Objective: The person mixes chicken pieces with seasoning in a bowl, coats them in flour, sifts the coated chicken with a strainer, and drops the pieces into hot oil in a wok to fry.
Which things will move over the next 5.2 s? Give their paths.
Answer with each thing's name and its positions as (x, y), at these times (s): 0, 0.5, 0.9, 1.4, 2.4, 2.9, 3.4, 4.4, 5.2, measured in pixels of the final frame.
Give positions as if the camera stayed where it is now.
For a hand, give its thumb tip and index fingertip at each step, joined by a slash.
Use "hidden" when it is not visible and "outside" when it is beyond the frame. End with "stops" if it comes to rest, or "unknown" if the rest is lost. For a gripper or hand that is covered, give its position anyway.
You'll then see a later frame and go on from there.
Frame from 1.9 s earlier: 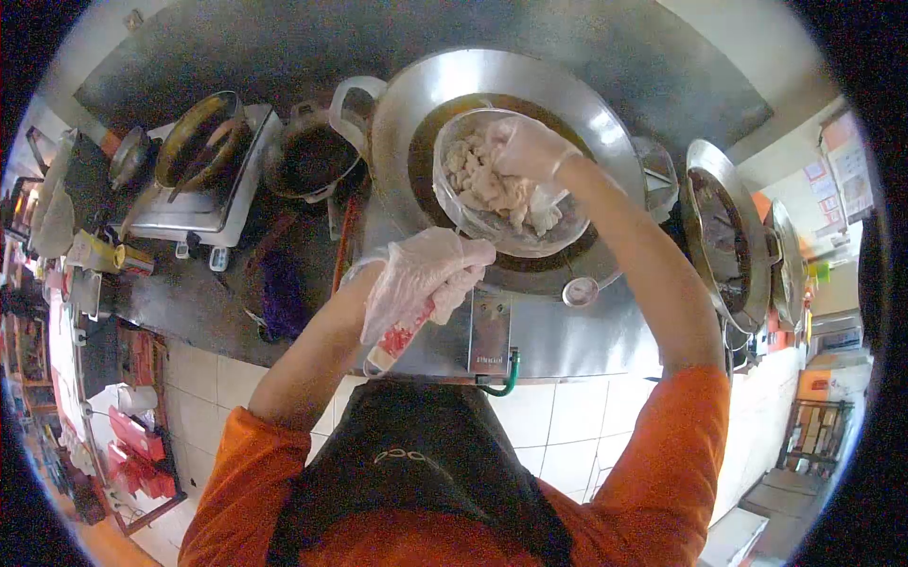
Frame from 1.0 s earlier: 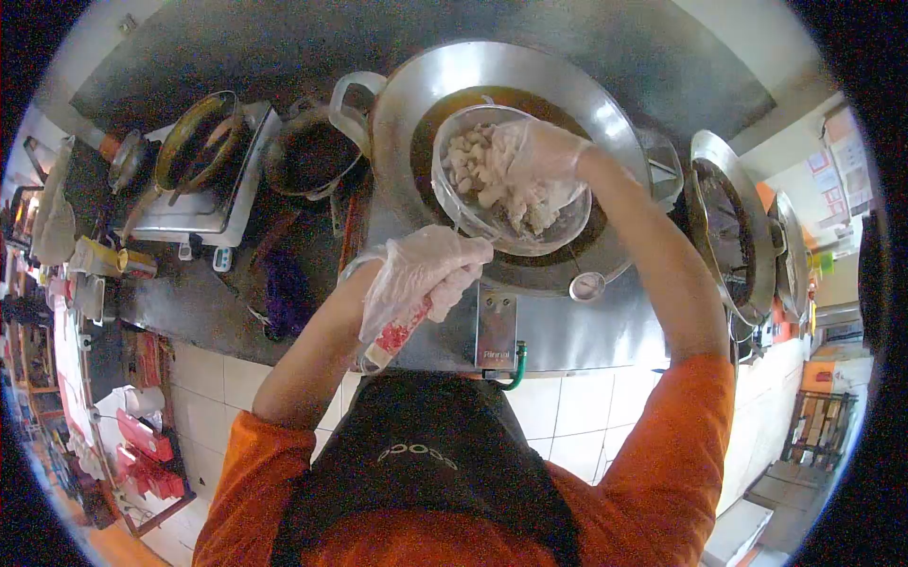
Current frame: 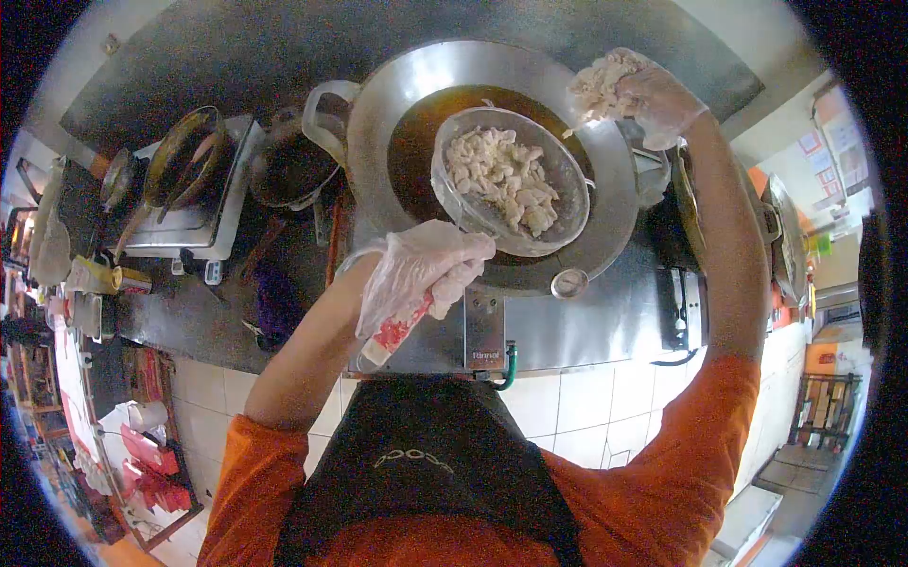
mesh strainer with red-and-white handle: (505, 196) (500, 189) (491, 189) (483, 193) (474, 187) (478, 184) (482, 180) (478, 183) (469, 183)
flour-coated chicken pieces: (602, 88) (587, 148) (487, 172) (486, 176) (492, 175) (511, 171) (603, 93) (492, 180) (503, 184)
left hand: (493, 252)/(463, 280) (481, 288)/(460, 297) (480, 296)/(456, 301) (477, 303)/(453, 306) (483, 264)/(444, 306) (482, 265)/(445, 301) (472, 254)/(441, 290) (482, 262)/(452, 305) (474, 263)/(437, 316)
right hand: (615, 120)/(592, 102) (590, 150)/(588, 146) (586, 109)/(580, 99) (478, 151)/(471, 128) (523, 195)/(503, 150) (533, 153)/(517, 137) (598, 84)/(588, 76) (538, 108)/(526, 96) (495, 148)/(494, 134)

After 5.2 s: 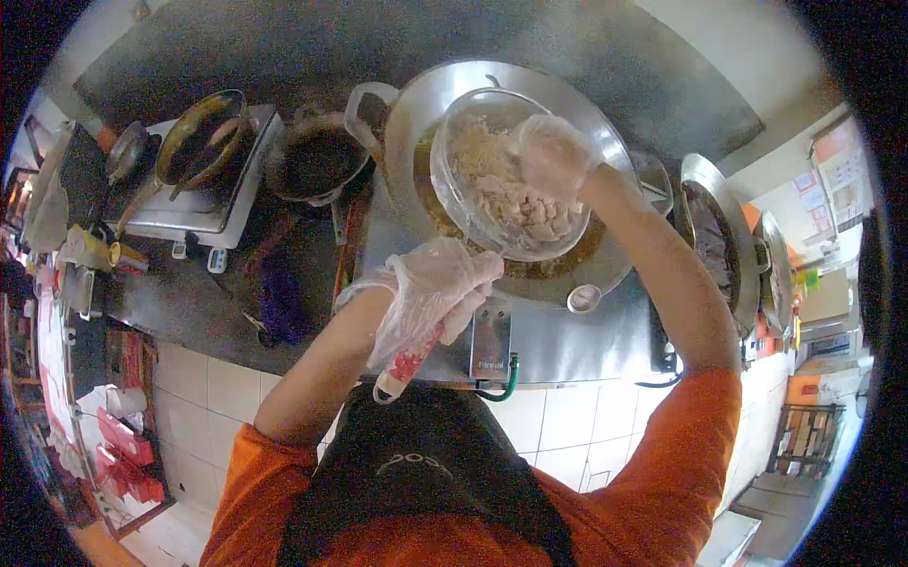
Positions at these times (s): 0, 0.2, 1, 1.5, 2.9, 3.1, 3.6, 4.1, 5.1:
mesh strainer with red-and-white handle: (501, 191) (505, 193) (501, 184) (513, 189) (499, 177) (496, 175) (490, 173) (491, 171) (501, 175)
flour-coated chicken pieces: (519, 198) (522, 203) (526, 206) (550, 157) hidden hidden hidden hidden hidden
left hand: (498, 263)/(461, 309) (501, 265)/(466, 312) (511, 257)/(478, 305) (508, 253)/(478, 292) (494, 259)/(467, 292) (491, 265)/(462, 296) (492, 254)/(458, 304) (498, 249)/(466, 299) (511, 254)/(475, 306)
right hand: (515, 165)/(514, 152) (516, 165)/(520, 160) (532, 233)/(522, 192) (556, 178)/(541, 158) (551, 154)/(542, 147) (542, 165)/(537, 155) (515, 187)/(503, 169) (515, 182)/(508, 167) (531, 221)/(522, 204)

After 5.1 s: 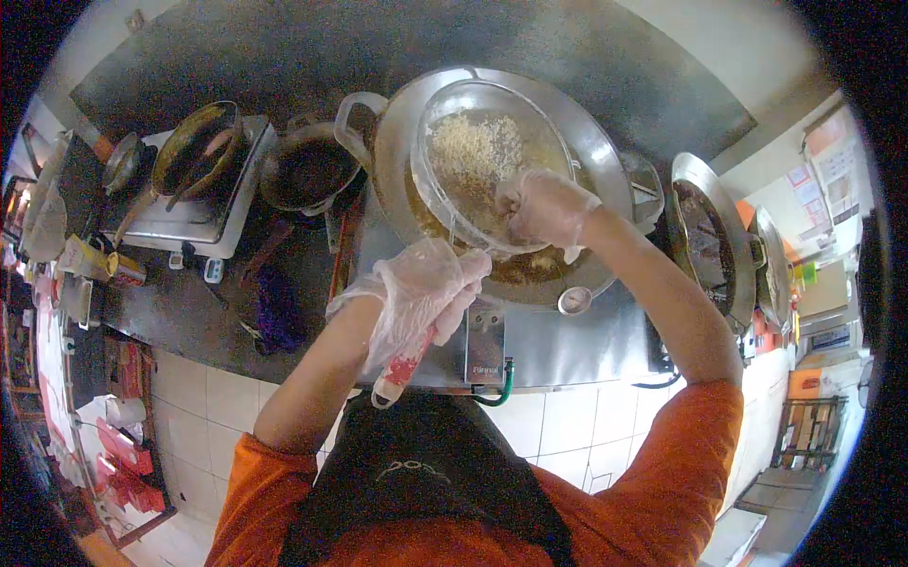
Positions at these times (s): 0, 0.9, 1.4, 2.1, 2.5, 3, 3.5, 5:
mesh strainer with red-and-white handle: (485, 180) (472, 176) (471, 173) (518, 190) (557, 247) (719, 417) (763, 444) (794, 349)
left hand: (497, 257)/(462, 309) (474, 268)/(444, 296) (486, 262)/(451, 303) (512, 272)/(490, 305) (566, 360)/(547, 394) (681, 479)/(670, 495) (745, 465)/(741, 472) (785, 363)/(783, 365)
right hand: (520, 225)/(510, 209) (586, 129)/(583, 122) (509, 218)/(500, 207) (578, 155)/(572, 150) (677, 164)/(672, 148) (736, 487)/(736, 478) (723, 513)/(721, 509) (787, 366)/(784, 366)

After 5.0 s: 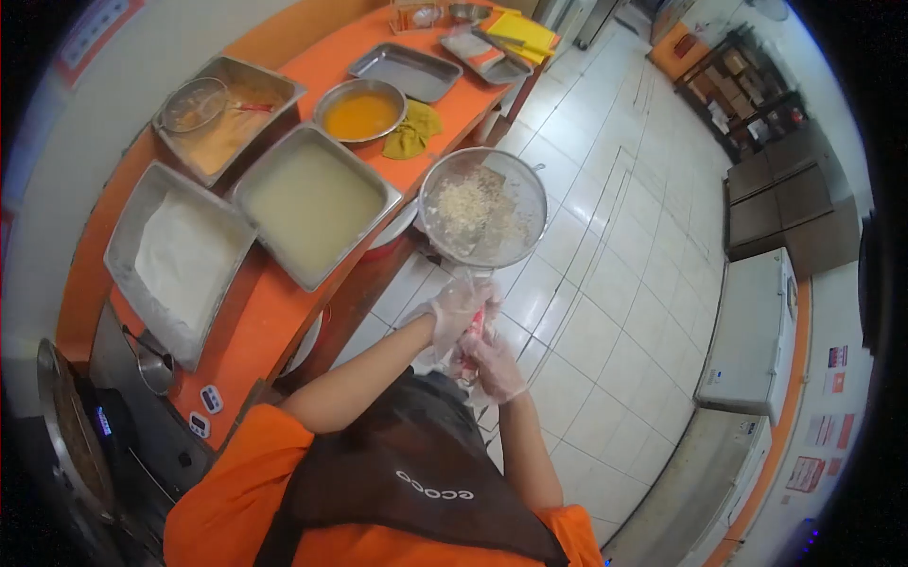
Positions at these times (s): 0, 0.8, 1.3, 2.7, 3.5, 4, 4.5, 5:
mesh strainer with red-and-white handle: (481, 215) (479, 187) (477, 192) (124, 242) (116, 242) stops
left hand: (492, 286)/(490, 297) (443, 269)/(444, 276) (442, 248)/(441, 257) (158, 376)/(164, 363) (175, 263)/(185, 259) (154, 272)/(174, 253) (102, 296)/(117, 265) (112, 294)/(128, 276)
right hand: (465, 340)/(461, 341) (500, 218)/(499, 218) (507, 227)/(506, 225) (174, 201)/(180, 191) (161, 239)/(168, 246) (173, 275)/(172, 273) (111, 233)/(117, 229) (135, 297)/(133, 292)

